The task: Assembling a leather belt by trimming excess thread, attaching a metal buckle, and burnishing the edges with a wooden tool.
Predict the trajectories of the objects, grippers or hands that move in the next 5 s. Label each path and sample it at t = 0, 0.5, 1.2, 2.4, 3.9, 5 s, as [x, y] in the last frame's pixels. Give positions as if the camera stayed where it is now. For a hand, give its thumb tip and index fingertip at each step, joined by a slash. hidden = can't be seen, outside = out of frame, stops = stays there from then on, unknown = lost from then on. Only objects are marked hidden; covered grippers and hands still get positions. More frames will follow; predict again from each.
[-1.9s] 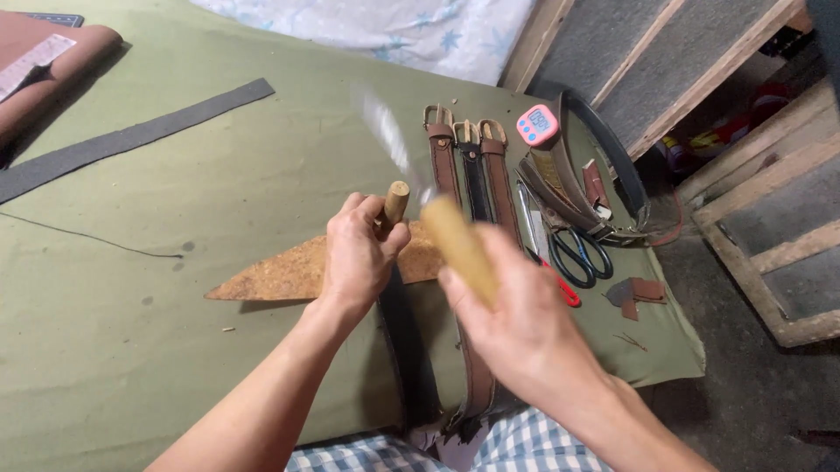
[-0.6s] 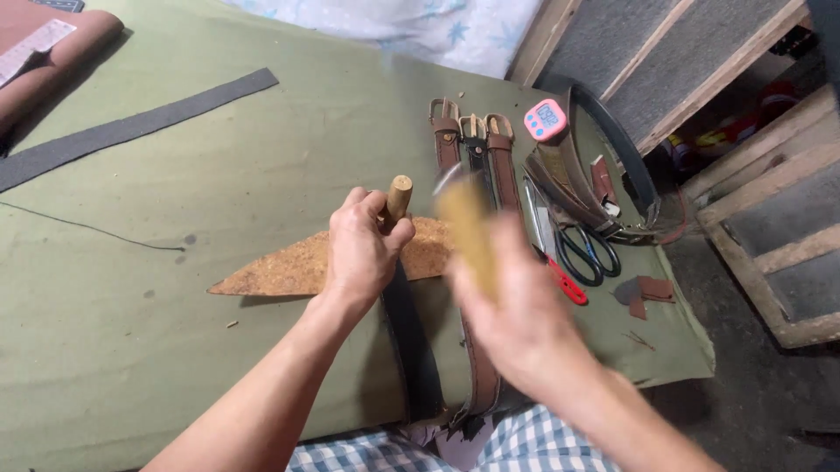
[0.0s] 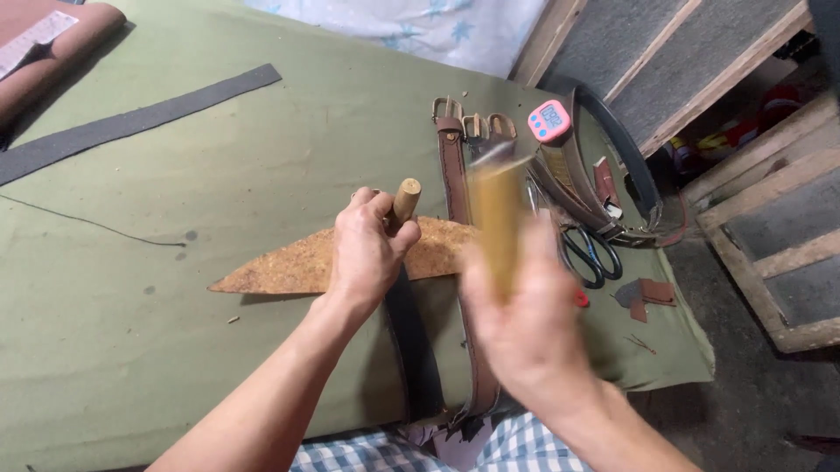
chisel with thick wooden handle: [496, 177] [440, 234] [572, 127] [492, 221] [614, 82] [580, 218]
right hand: [459, 267]/[477, 234] [460, 279]/[464, 241] [497, 233]/[497, 232] [490, 280]/[492, 265] [508, 206]/[524, 182] [568, 274]/[576, 258]

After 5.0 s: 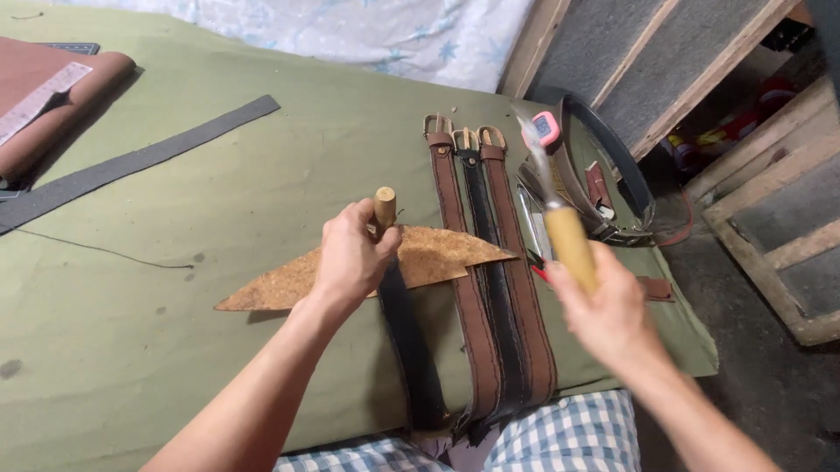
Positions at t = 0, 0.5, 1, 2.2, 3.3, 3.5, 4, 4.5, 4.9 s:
chisel with thick wooden handle: [559, 218] [567, 249] stops
small wooden-handled awl: [385, 214] [381, 219] [382, 220] [422, 223] [402, 271] [409, 276] [407, 278] [397, 281] [398, 286]
left hand: [391, 233]/[383, 232] [392, 235]/[388, 233] [392, 237]/[388, 233] [358, 261]/[354, 255] [378, 262]/[377, 258] [374, 262]/[373, 257] [373, 265]/[372, 258] stops
right hand: [554, 273]/[562, 257] [574, 282]/[584, 258] [573, 268]/[591, 244] [417, 224]/[417, 211] [404, 271]/[408, 276] [416, 271]/[397, 291] [410, 273]/[393, 290] [399, 281]/[398, 293] [394, 301]/[405, 290]

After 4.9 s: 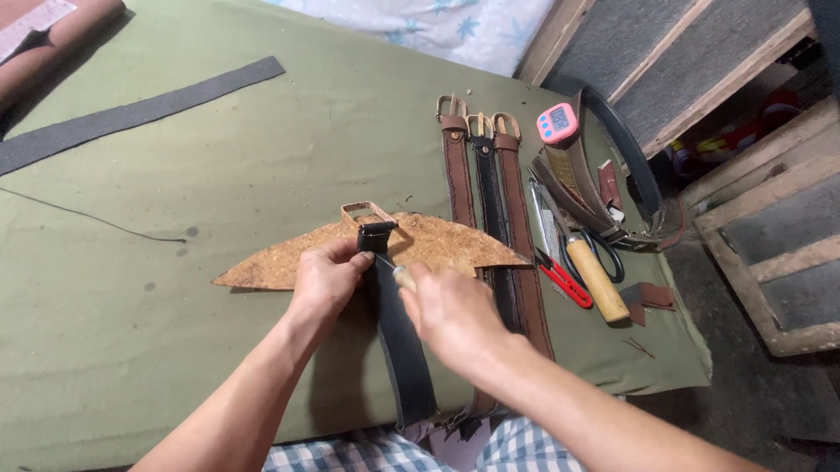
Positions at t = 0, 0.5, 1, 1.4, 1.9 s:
right hand: [399, 293]/[409, 281] [392, 284]/[408, 285] [396, 277]/[407, 283] [408, 269]/[390, 285] [407, 264]/[390, 280]

